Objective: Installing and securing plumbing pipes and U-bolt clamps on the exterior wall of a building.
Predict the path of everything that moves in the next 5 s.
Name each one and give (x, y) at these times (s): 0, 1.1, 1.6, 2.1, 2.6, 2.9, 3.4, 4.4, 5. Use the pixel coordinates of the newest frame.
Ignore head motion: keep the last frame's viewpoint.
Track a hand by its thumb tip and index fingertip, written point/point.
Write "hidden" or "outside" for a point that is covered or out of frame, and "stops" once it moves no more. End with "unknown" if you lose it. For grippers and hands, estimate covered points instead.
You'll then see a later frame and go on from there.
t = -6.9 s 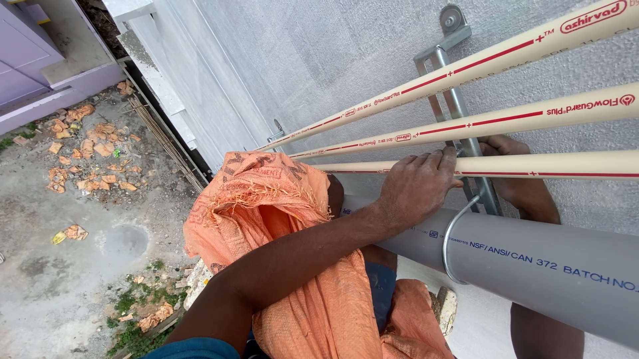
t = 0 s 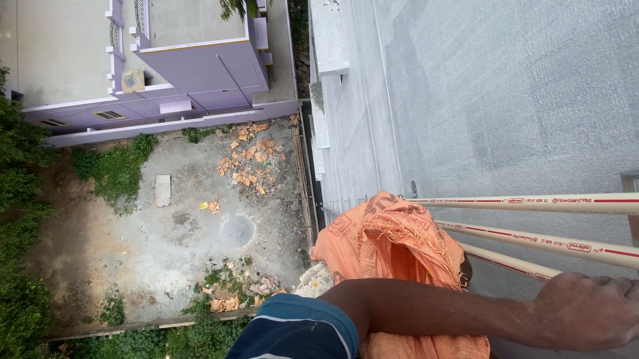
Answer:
small metal U-bolt clamp: hidden hidden outside hidden hidden hidden hidden (637, 295) outside
left hand: outside/(618, 302) outside/(627, 296) outside/(624, 286) outside/(621, 285) outside/(616, 290) (637, 337)/(610, 289) (635, 338)/(615, 292) outside/(619, 289) outside/(628, 291)

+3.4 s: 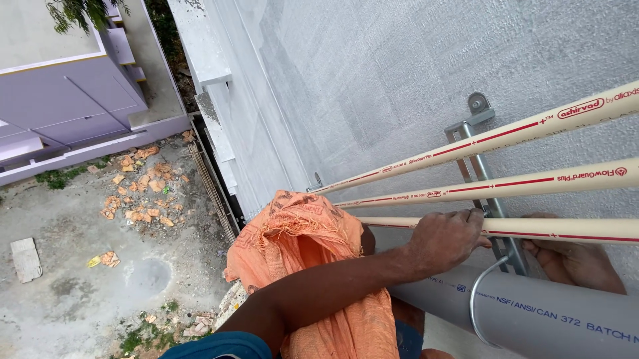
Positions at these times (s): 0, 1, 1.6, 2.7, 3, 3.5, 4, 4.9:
right hand: (543, 228)/(526, 224) (514, 208)/(504, 205) (516, 208)/(505, 202) (519, 211)/(506, 207) (521, 207)/(508, 220) (529, 209)/(508, 208) (524, 204)/(503, 215) (558, 224)/(520, 201)

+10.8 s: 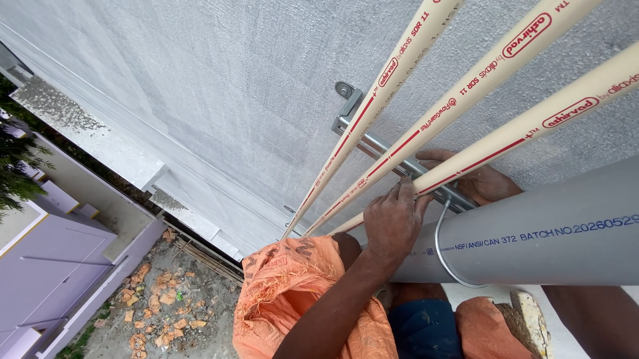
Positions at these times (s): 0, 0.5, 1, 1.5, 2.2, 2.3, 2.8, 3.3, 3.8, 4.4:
right hand: (452, 161)/(424, 158) (459, 146)/(436, 142) (444, 173)/(425, 166) (455, 164)/(436, 164) (458, 166)/(438, 170) (456, 169)/(437, 170) (440, 174)/(433, 181) (532, 257)/(539, 261) (452, 161)/(450, 186) (453, 156)/(441, 172)

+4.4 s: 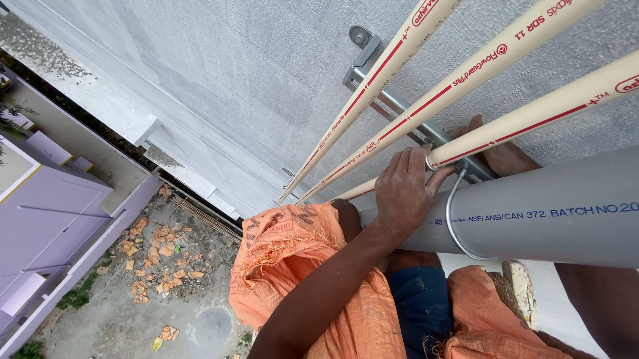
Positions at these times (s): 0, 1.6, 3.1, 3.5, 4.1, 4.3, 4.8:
right hand: (471, 126)/(455, 142) (463, 149)/(452, 148) unknown

